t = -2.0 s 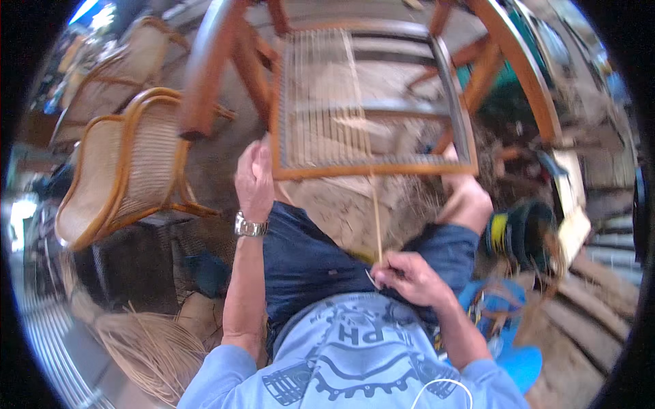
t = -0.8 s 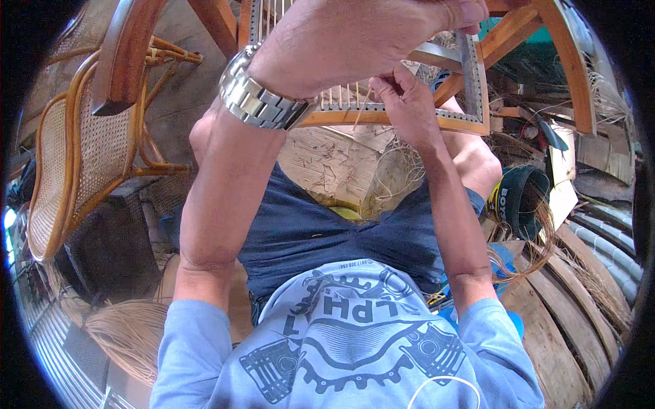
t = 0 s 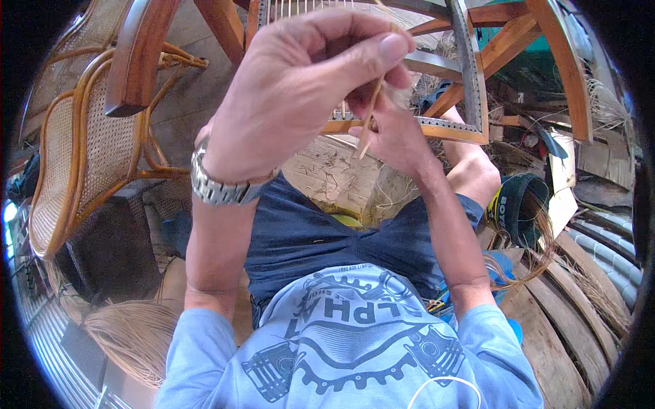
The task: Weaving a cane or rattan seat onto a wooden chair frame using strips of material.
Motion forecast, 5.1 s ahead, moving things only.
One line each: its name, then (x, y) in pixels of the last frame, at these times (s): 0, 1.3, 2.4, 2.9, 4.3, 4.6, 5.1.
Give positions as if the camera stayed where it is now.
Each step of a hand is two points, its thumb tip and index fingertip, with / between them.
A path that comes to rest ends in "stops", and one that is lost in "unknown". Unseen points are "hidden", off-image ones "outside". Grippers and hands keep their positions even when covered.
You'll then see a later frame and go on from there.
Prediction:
thin rattan strand: (376, 92) (320, 105) (322, 166) (398, 93) (375, 42) (378, 40) (391, 34)
left hand: (397, 48)/(408, 50) (301, 32)/(331, 23) (367, 19)/(382, 16) (406, 123)/(414, 117) outside unknown
right hand: (360, 126)/(360, 118) (368, 114)/(371, 114) (361, 211)/(350, 192) (393, 189)/(391, 148) (365, 89)/(366, 90) stops

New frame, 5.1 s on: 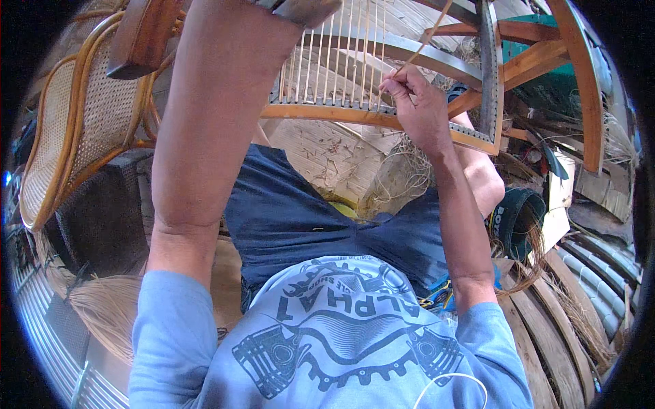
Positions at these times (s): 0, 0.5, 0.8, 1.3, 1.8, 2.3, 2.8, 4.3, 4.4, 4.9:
thin rattan strand: (432, 33) (426, 34) (409, 73) (403, 32) (313, 89) (352, 104) (365, 103) (366, 94) (358, 101) (350, 125)
right hand: (390, 81)/(390, 81) (376, 108)/(376, 104) (373, 115)/(373, 108) (401, 84)/(390, 74) (361, 122)/(362, 126) (381, 104)/(376, 94) (365, 125)/(360, 127) (369, 126)/(369, 127) (366, 127)/(369, 125) (369, 125)/(366, 121)

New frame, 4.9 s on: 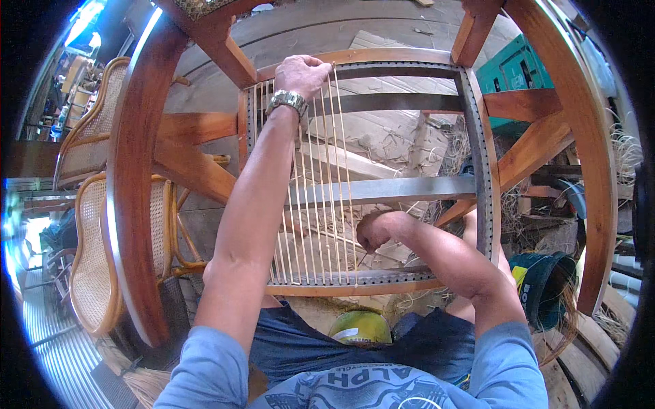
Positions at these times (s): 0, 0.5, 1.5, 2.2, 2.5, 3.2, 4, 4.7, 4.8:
thin rattan strand: (356, 256) (357, 252) (361, 244) (356, 256) (357, 256) (355, 266) (348, 280) (359, 272) (359, 273)
left hand: (328, 66)/(322, 67) (330, 69)/(321, 65) (340, 283)/(338, 277) (342, 280)/(341, 277) (341, 285)/(348, 280) (349, 281)/(346, 280) (334, 286)/(333, 272) stops
right hand: (373, 254)/(372, 248) (371, 258)/(374, 253) (364, 251)/(374, 244) (365, 249)/(373, 243) (368, 249)/(377, 242) (481, 290)/(485, 282) (395, 259)/(394, 263) (377, 275)/(366, 277) (376, 275)/(364, 278)

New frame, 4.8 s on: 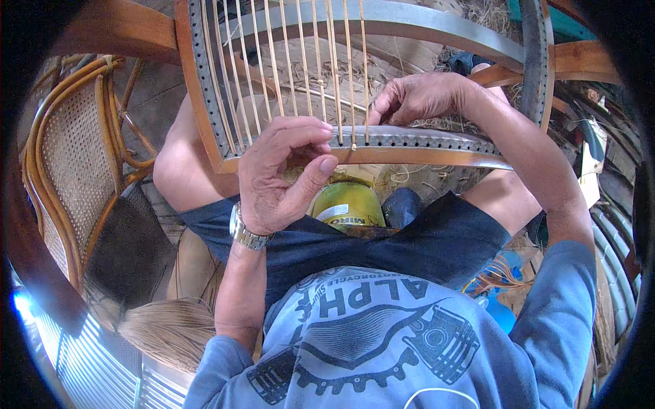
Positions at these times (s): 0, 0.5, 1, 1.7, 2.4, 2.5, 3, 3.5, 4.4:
thin rattan strand: (361, 133) (363, 131) (366, 133) (368, 128) (357, 132) (351, 136) (358, 122) (311, 147) (291, 155)
left hand: (332, 159)/(329, 133) (333, 160)/(330, 134) (338, 171)/(330, 145) (367, 222)/(370, 208) (346, 184)/(329, 139) (360, 182)/(344, 132) (374, 154)/(376, 149) (194, 114)/(202, 70) (367, 229)/(351, 193)
right hand: (386, 138)/(368, 140) (384, 135)/(363, 138) (369, 137)/(365, 141) (376, 139)/(367, 143) (376, 136)/(365, 137) (376, 139)/(367, 137) (375, 140)/(363, 133) (418, 76)/(415, 59) (464, 248)/(467, 243)

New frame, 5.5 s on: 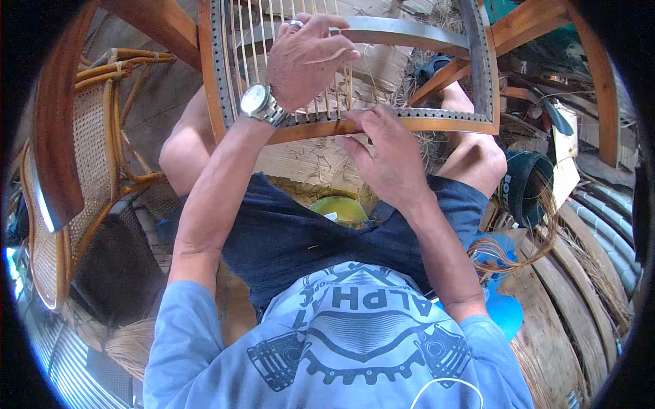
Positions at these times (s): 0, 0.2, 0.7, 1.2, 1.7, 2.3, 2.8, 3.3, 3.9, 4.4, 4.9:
thin rattan strand: (333, 56) (338, 45) (340, 45) (344, 44) hidden hidden hidden hidden (401, 177) (388, 183) (384, 185)
small knife with metal blade: hidden hidden hidden hidden hidden (451, 315) (424, 301) (424, 298) (433, 302) (465, 293) (404, 186)
left hand: (353, 57)/(347, 51) (354, 55)/(346, 47) (359, 51)/(351, 43) (363, 44)/(352, 39) (345, 43)/(347, 36) outside (388, 57)/(355, 10) (326, 97)/(386, 85) (380, 121)/(386, 110) (372, 120)/(372, 107) (383, 116)/(382, 105)
right hand: (347, 143)/(352, 122) (339, 133)/(348, 119) (366, 105)/(373, 103) (367, 114)/(373, 111) (354, 127)/(350, 113) (490, 274)/(492, 270) (438, 291)/(440, 290) (431, 296)/(436, 296) (432, 296)/(434, 296) (484, 286)/(477, 280) (365, 191)/(368, 170)

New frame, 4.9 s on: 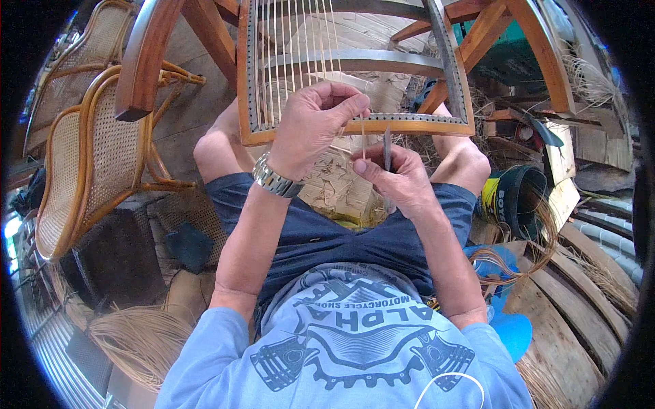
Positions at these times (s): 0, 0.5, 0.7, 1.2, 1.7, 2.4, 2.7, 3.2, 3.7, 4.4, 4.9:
thin rattan strand: (363, 138) (377, 126) (367, 115) (377, 109) (400, 110) (405, 110) (407, 109) (413, 106) (416, 108) (432, 131) (424, 61)
small knife with metal blade: (388, 164) (419, 124) (443, 128) (421, 141) (401, 157) (392, 154) (394, 149) (407, 139) (445, 127) (518, 173) (480, 245)
left hand: (362, 98)/(363, 96) (365, 139)/(366, 133) (355, 124)/(360, 125) (350, 91)/(362, 89) (380, 136)/(383, 139) (370, 126)/(372, 126) (373, 122)/(374, 121) (379, 120)/(378, 120) (413, 112)/(411, 111) (416, 133)/(414, 131) (413, 69)/(414, 63)
right hand: (356, 167)/(359, 156) (407, 97)/(406, 105) (458, 99)/(431, 105) (417, 123)/(406, 121) (397, 137)/(384, 129) (388, 131)/(377, 121) (390, 127)/(380, 117) (408, 119)/(399, 109) (443, 111)/(437, 102) (528, 148)/(527, 143) (485, 223)/(482, 224)

